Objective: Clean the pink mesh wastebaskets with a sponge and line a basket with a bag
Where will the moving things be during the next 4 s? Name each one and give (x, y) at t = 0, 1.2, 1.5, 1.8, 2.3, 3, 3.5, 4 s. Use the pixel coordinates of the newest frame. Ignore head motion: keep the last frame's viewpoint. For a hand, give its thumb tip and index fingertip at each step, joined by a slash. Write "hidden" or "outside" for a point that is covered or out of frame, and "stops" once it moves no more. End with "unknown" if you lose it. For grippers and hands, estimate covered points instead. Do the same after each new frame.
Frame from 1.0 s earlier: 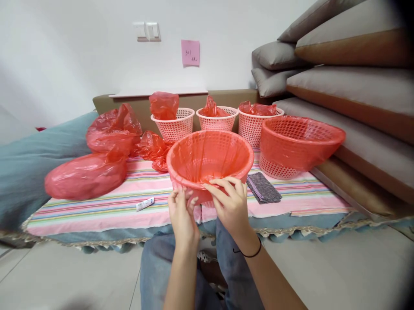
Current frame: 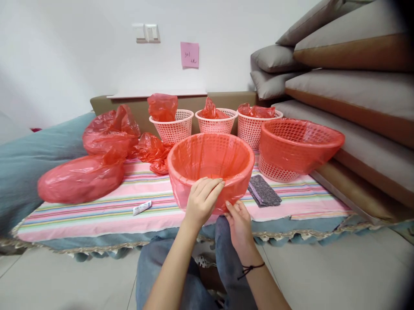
left hand: (218, 193)/(223, 184) (199, 189)/(198, 188) (198, 180)/(197, 184) (200, 181)/(196, 182) (173, 178)/(169, 179) (203, 167)/(203, 176) (204, 174)/(206, 181) (201, 176)/(200, 184)
right hand: (227, 202)/(232, 202) (224, 193)/(219, 189) (232, 187)/(232, 186) (236, 185)/(236, 185) (243, 197)/(241, 194) (223, 188)/(225, 186) (222, 196)/(223, 199) (232, 203)/(235, 203)

